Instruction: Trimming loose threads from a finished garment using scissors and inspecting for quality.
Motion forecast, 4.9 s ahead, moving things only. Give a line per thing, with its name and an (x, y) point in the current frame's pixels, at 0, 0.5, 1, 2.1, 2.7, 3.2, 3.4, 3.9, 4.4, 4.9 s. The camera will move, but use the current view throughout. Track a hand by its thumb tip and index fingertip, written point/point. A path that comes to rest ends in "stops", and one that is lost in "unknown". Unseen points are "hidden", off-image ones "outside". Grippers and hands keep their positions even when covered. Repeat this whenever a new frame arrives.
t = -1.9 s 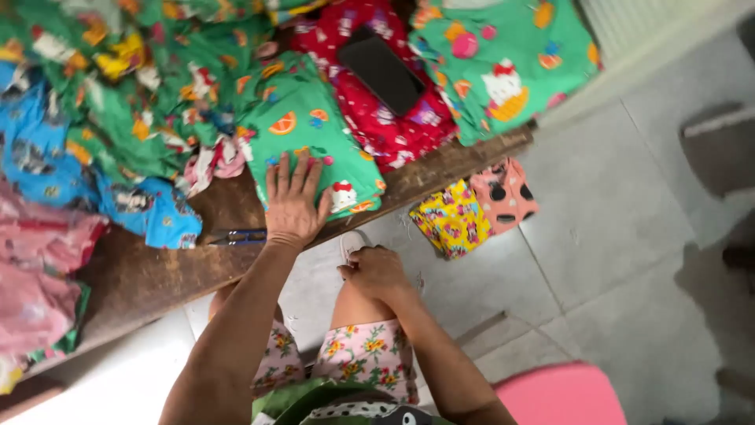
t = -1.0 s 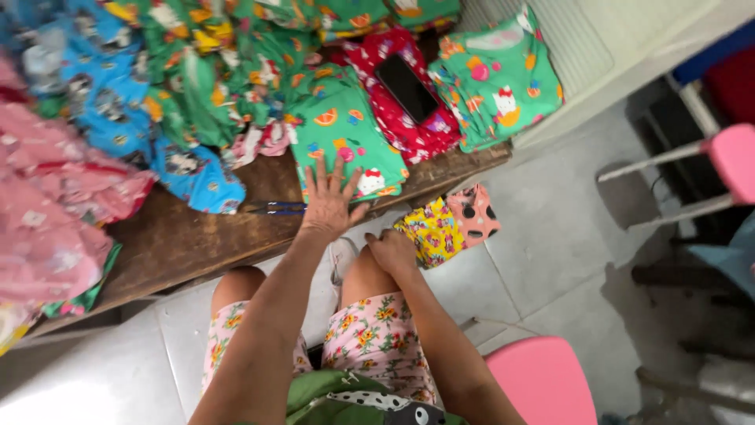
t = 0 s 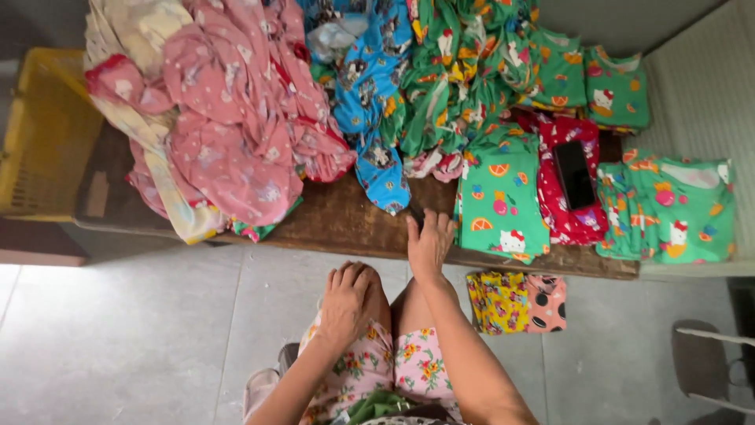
blue cartoon-print garment: (370, 80) (370, 80) (372, 55) (475, 283) (493, 330) (402, 335) (400, 335) (397, 338) (406, 356) (399, 351)
dark thread snips: (416, 217) (425, 226) (459, 225) (592, 229) (681, 309) (417, 380) (417, 380) (453, 350) (466, 341) (480, 332)
left hand: (376, 289)/(372, 271) (370, 105)/(356, 75) (343, 35)/(351, 49) (457, 377)/(447, 345) outside/(368, 389) (362, 366)/(334, 378) (356, 393)/(339, 404) (341, 367)/(368, 359) (370, 387)/(426, 380) (373, 375)/(393, 366)
right hand: (408, 218)/(425, 210) (423, 209)/(439, 214) (473, 229)/(470, 237) (606, 318)/(600, 297) (665, 357)/(678, 369) (405, 423)/(413, 395) (405, 404)/(406, 402) (441, 376)/(443, 381) (441, 423)/(430, 392) (464, 392)/(461, 370)

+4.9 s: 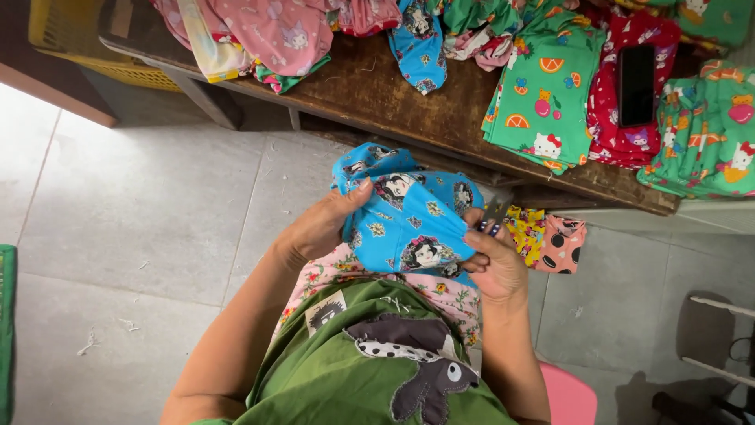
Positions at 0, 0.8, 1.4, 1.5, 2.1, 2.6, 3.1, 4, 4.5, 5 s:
blue cartoon-print garment: (407, 213) (407, 196) (403, 195) (402, 196) (397, 188) (396, 188) (391, 187) (396, 191) (399, 188) (405, 189)
dark thread snips: (492, 218) (447, 214) (449, 210) (442, 209) (443, 213) (415, 232) (436, 205) (421, 218) (404, 236) (409, 241)
left hand: (378, 174)/(401, 184) (373, 175)/(392, 194) (344, 198)/(333, 193) (355, 209)/(356, 203) (397, 239)/(391, 218) (372, 221)/(376, 222) (362, 216)/(364, 218) (375, 224)/(375, 218) (370, 215)/(366, 206) (383, 228)/(377, 211)
right hand: (467, 237)/(468, 220) (418, 220)/(417, 215) (428, 212)/(428, 209) (421, 210)/(420, 214) (410, 213)/(406, 215) (379, 226)/(376, 218) (404, 205)/(401, 219) (390, 230)/(391, 224) (400, 233)/(397, 241) (391, 246)/(392, 242)

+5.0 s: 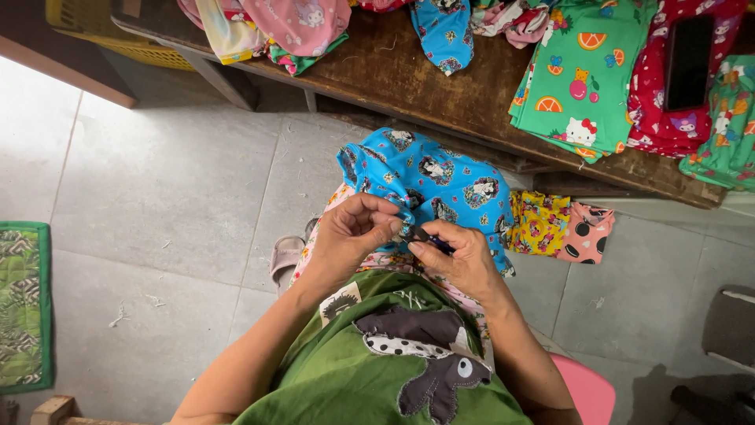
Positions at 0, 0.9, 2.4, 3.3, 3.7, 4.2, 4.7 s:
dark thread snips: (429, 240) (432, 238) (435, 232) (443, 224) (442, 242) stops
left hand: (403, 227)/(397, 208) (404, 232)/(398, 206) (405, 233)/(402, 201) (399, 230)/(396, 189) (408, 236)/(404, 192) (413, 242)/(409, 195) (403, 228)/(412, 211)
right hand: (411, 245)/(412, 240) (416, 245)/(414, 244) (406, 229)/(410, 221) (421, 233)/(420, 221) (420, 252)/(425, 237) (421, 248)/(430, 246) (401, 255)/(424, 235)

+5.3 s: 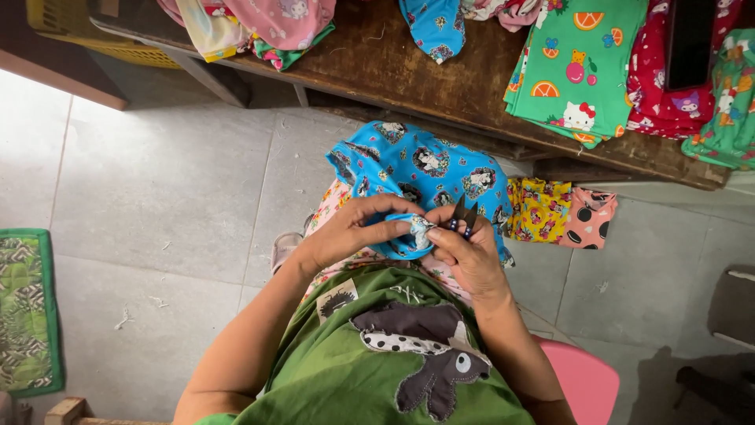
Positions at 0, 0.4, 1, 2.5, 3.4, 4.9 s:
dark thread snips: (461, 220) (459, 217) (429, 236) stops
left hand: (408, 222)/(423, 210) (405, 219)/(409, 218) (401, 217)/(404, 214) (407, 223)/(416, 218) (404, 229)/(415, 229) (413, 220)/(416, 222)
right hand: (429, 232)/(430, 217) (423, 214)/(428, 193) (412, 237)/(418, 231) (419, 242)/(418, 246) (416, 248)/(415, 261) (417, 247)/(419, 255)

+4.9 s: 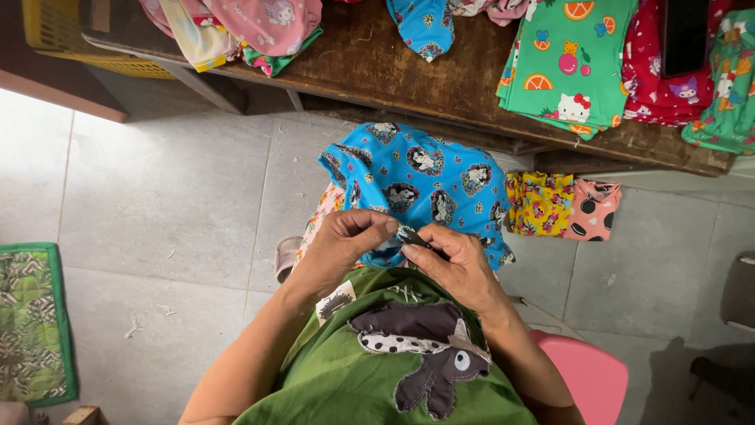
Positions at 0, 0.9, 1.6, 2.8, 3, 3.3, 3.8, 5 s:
blue cartoon-print garment: (416, 183) (418, 183) (411, 184) (530, 257) (511, 291) (371, 229) (371, 201) (384, 197)
dark thread snips: (420, 242) (423, 246) (430, 242) (636, 259) (693, 264) (442, 250) (464, 218) (360, 239)
left hand: (400, 221)/(403, 223) (397, 230)/(400, 231) (391, 229)/(403, 221) (356, 250)/(369, 243) (369, 301)/(380, 309) (352, 215)/(369, 226) (365, 229)/(380, 206) (342, 156)/(346, 161)
right hand: (406, 248)/(409, 256) (406, 251)/(415, 259) (397, 250)/(408, 242) (706, 312)/(734, 306) (616, 170)/(657, 183) (400, 270)/(412, 230) (425, 217)/(432, 201) (363, 247)/(347, 241)

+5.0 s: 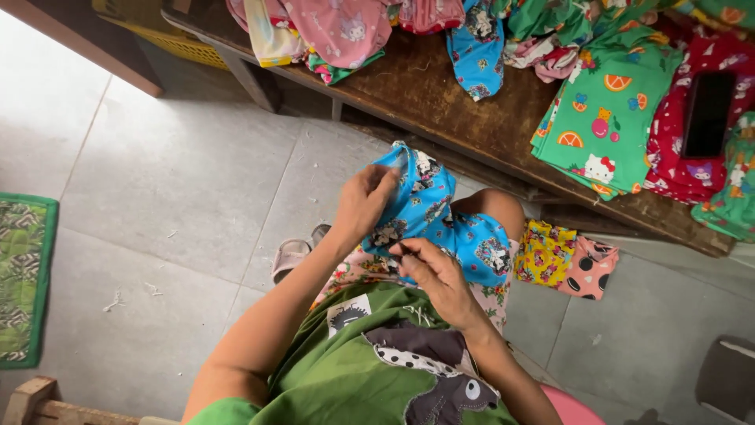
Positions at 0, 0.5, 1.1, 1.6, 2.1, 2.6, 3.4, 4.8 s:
blue cartoon-print garment: (427, 215) (437, 217) (427, 204) (429, 200) (430, 197) (427, 194) (422, 202) (428, 207)
dark thread snips: (406, 250) (425, 250) (469, 247) (457, 249) (448, 245) (453, 246) (476, 226) (439, 247)
left hand: (398, 169)/(395, 175) (416, 163)/(415, 167) (427, 230)/(416, 211) (426, 218)/(417, 198) (430, 225)/(421, 200) (416, 227)/(425, 204) (414, 206)/(421, 211) (418, 221)/(424, 237)
right hand: (409, 258)/(391, 249) (427, 259)/(421, 265) (439, 233)/(444, 232) (440, 254)/(442, 253) (440, 244)/(435, 252) (427, 231)/(443, 230) (450, 232)/(440, 231) (429, 245)/(424, 262)

